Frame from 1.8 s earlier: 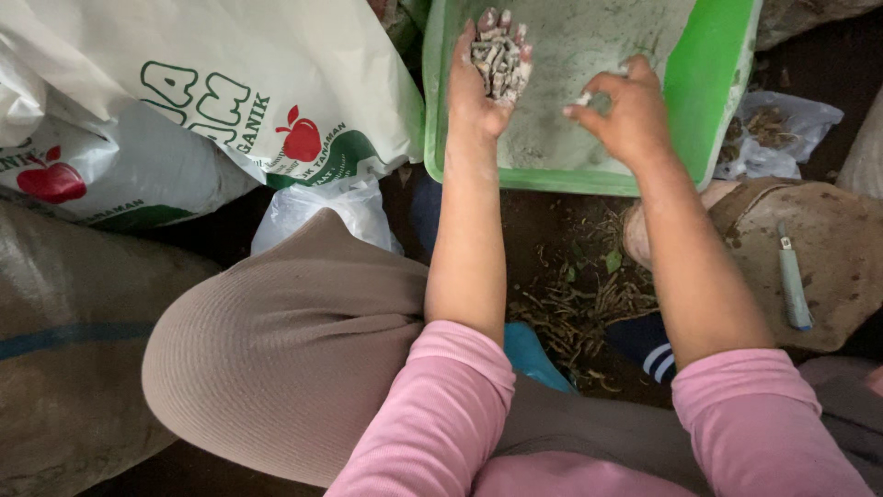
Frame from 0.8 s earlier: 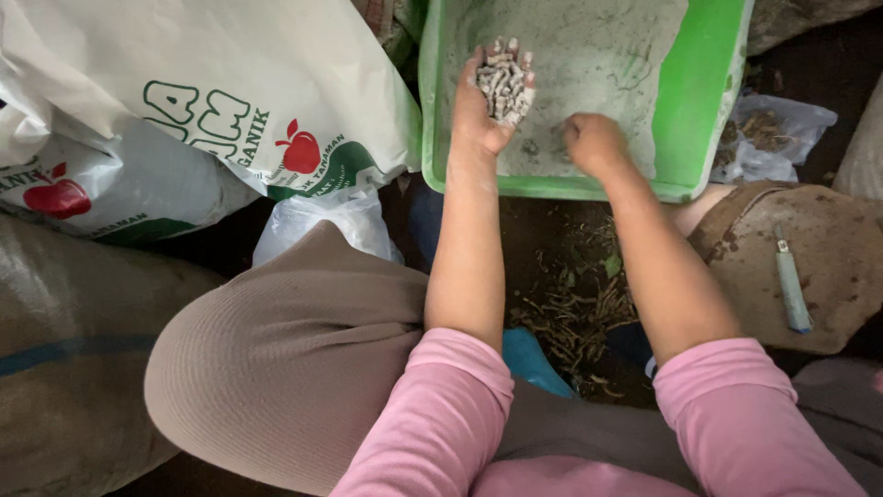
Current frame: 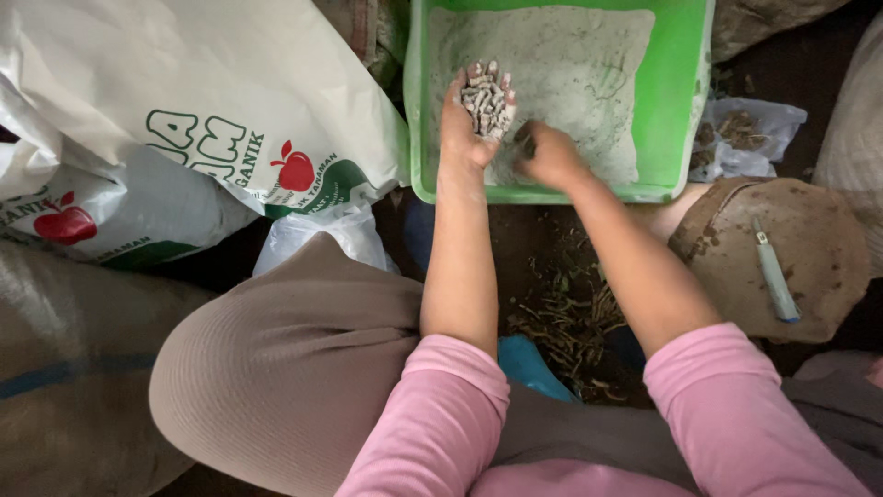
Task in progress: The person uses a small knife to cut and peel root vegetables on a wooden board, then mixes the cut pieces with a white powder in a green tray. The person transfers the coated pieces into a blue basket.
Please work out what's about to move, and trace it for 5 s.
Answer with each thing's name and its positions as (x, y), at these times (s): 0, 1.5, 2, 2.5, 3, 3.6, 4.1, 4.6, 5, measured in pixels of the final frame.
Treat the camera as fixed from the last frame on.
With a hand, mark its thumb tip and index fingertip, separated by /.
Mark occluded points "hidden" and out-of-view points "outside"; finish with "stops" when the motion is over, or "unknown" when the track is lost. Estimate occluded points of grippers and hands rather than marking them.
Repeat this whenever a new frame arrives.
handful of powder-coated root pieces: (484, 105) outside outside outside hidden hidden hidden hidden hidden
left hand: (459, 68)/(479, 60) outside outside outside outside outside outside unknown

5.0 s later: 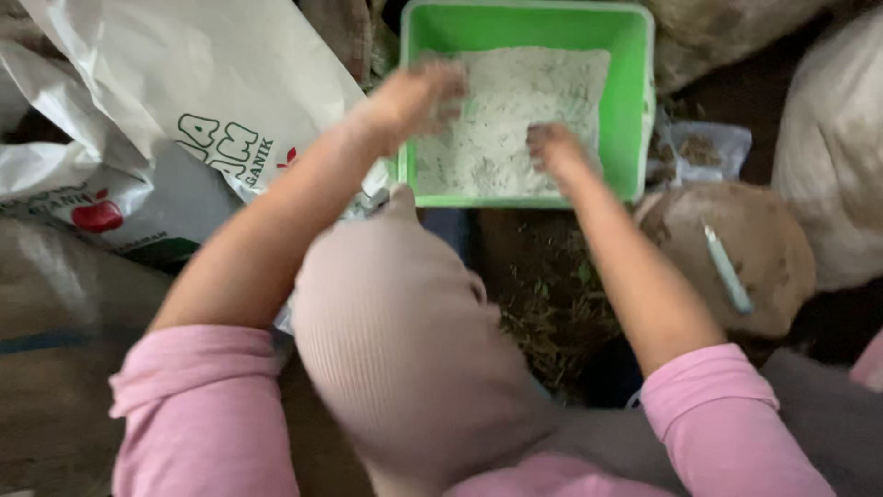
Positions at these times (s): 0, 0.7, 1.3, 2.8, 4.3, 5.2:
left hand: (456, 69)/(460, 70) (463, 147)/(455, 133) (457, 152)/(460, 152) (457, 149)/(468, 147) (462, 135)/(473, 142) (457, 117)/(469, 122)
right hand: (529, 123)/(526, 121) (487, 150)/(489, 136) (474, 146)/(469, 118) (508, 168)/(509, 151) (534, 93)/(542, 68) (524, 92)/(517, 90)

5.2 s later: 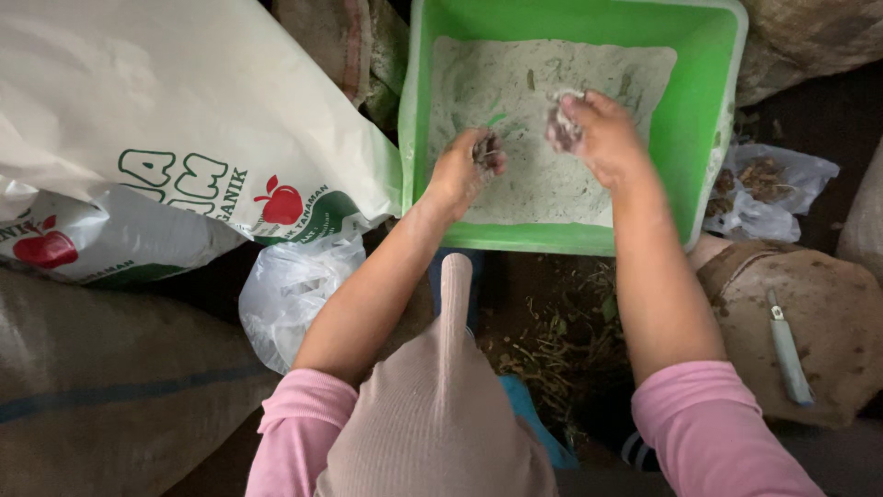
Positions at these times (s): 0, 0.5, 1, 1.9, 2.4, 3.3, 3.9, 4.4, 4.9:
small handful of powder-coated root pieces: (484, 149) (505, 143) (506, 149) (482, 157) stops
left hand: (480, 127)/(493, 131) (496, 121)/(515, 119) (501, 124)/(521, 124) (471, 134)/(490, 132) (463, 132)/(481, 129) (471, 135)/(484, 136) (470, 136)/(488, 134) stops
right hand: (565, 103)/(556, 97) (563, 125)/(544, 108) (521, 147)/(520, 125) (580, 103)/(574, 80) (509, 102)/(499, 82) (608, 105)/(610, 88) (620, 119)/(629, 82) (564, 97)/(577, 88) (557, 74)/(553, 48)

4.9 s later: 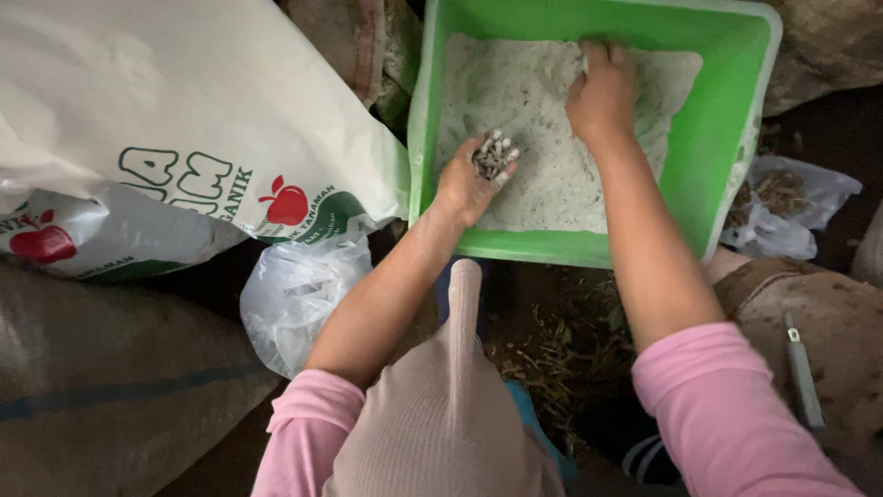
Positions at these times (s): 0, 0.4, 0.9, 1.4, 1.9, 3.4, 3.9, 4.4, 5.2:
small handful of powder-coated root pieces: (490, 157) (483, 156) (493, 158) (483, 153) (489, 155) (481, 157) (463, 146) (426, 135) (424, 137)
left hand: (477, 135)/(497, 130) (471, 133)/(490, 128) (480, 136)/(501, 131) (467, 134)/(486, 129) (472, 140)/(491, 132) (460, 141)/(485, 132) (441, 129)/(467, 119) (398, 116)/(420, 106) (399, 118)/(418, 108)
right hand: (574, 77)/(570, 50) (556, 90)/(560, 75) (545, 121)/(551, 109) (569, 137)/(573, 122) (589, 139)/(592, 130) (540, 135)/(556, 138) (521, 151)/(535, 140) (490, 200)/(485, 176) (498, 212)/(494, 189)

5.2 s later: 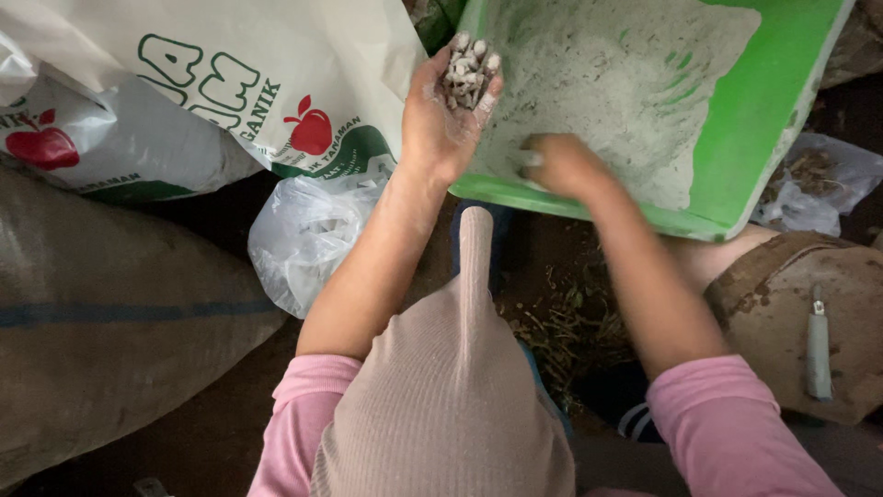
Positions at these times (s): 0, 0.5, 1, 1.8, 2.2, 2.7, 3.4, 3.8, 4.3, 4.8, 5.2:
small handful of powder-coated root pieces: (465, 79) (485, 92) (518, 118) (473, 91) (474, 92) (517, 112) (476, 87) (483, 93) (485, 100) (500, 113) (518, 126)
left hand: (441, 54)/(464, 44) (464, 68)/(491, 58) (499, 95)/(524, 88) (451, 63)/(479, 54) (451, 65)/(478, 54) (495, 86)/(523, 79) (449, 59)/(475, 47) (460, 67)/(485, 56) (465, 76)/(490, 65) (483, 87)/(507, 79) (503, 104)/(528, 100)
right hand: (524, 173)/(522, 149) (600, 133)/(623, 113) (600, 124)/(614, 113) (536, 150)/(537, 131) (537, 158)/(533, 135) (580, 85)/(583, 71) (509, 177)/(507, 153) (572, 156)/(585, 132) (570, 147)/(569, 134) (590, 141)/(598, 119) (588, 122)/(599, 114)

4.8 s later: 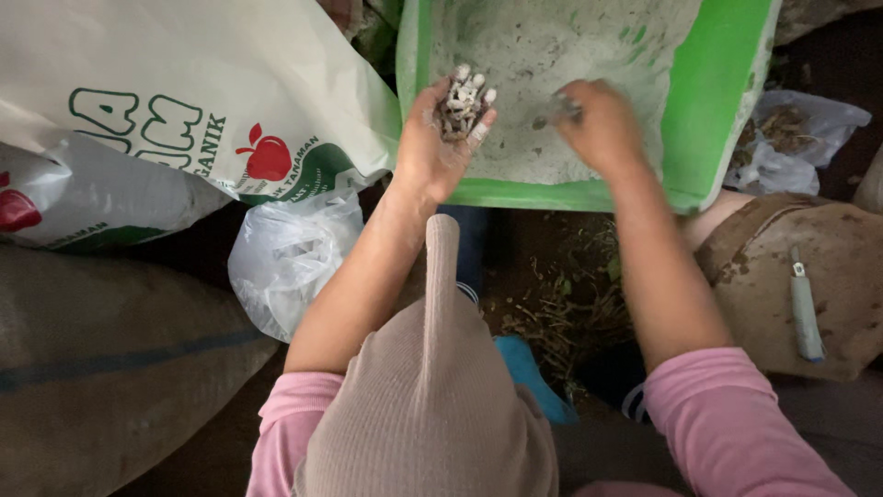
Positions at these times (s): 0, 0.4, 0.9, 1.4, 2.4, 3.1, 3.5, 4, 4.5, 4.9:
small handful of powder-coated root pieces: (461, 109) (482, 120) (527, 121) (491, 114) (511, 122) (488, 119) (466, 115) (469, 113) (470, 108) (457, 96)
left hand: (439, 86)/(463, 74) (463, 99)/(488, 92) (507, 97)/(536, 93) (469, 91)/(500, 85) (494, 97)/(522, 93) (470, 98)/(496, 96) (443, 95)/(466, 85) (447, 92)/(470, 83) (446, 87)/(470, 77) (429, 74)/(455, 59)
right hand: (558, 125)/(563, 102) (550, 107)/(560, 96) (597, 108)/(610, 95) (538, 157)/(548, 126) (603, 119)/(618, 88) (559, 164)/(595, 132) (582, 136)/(592, 120) (545, 118)/(548, 90) (546, 101)/(544, 83) (503, 99)/(497, 88)

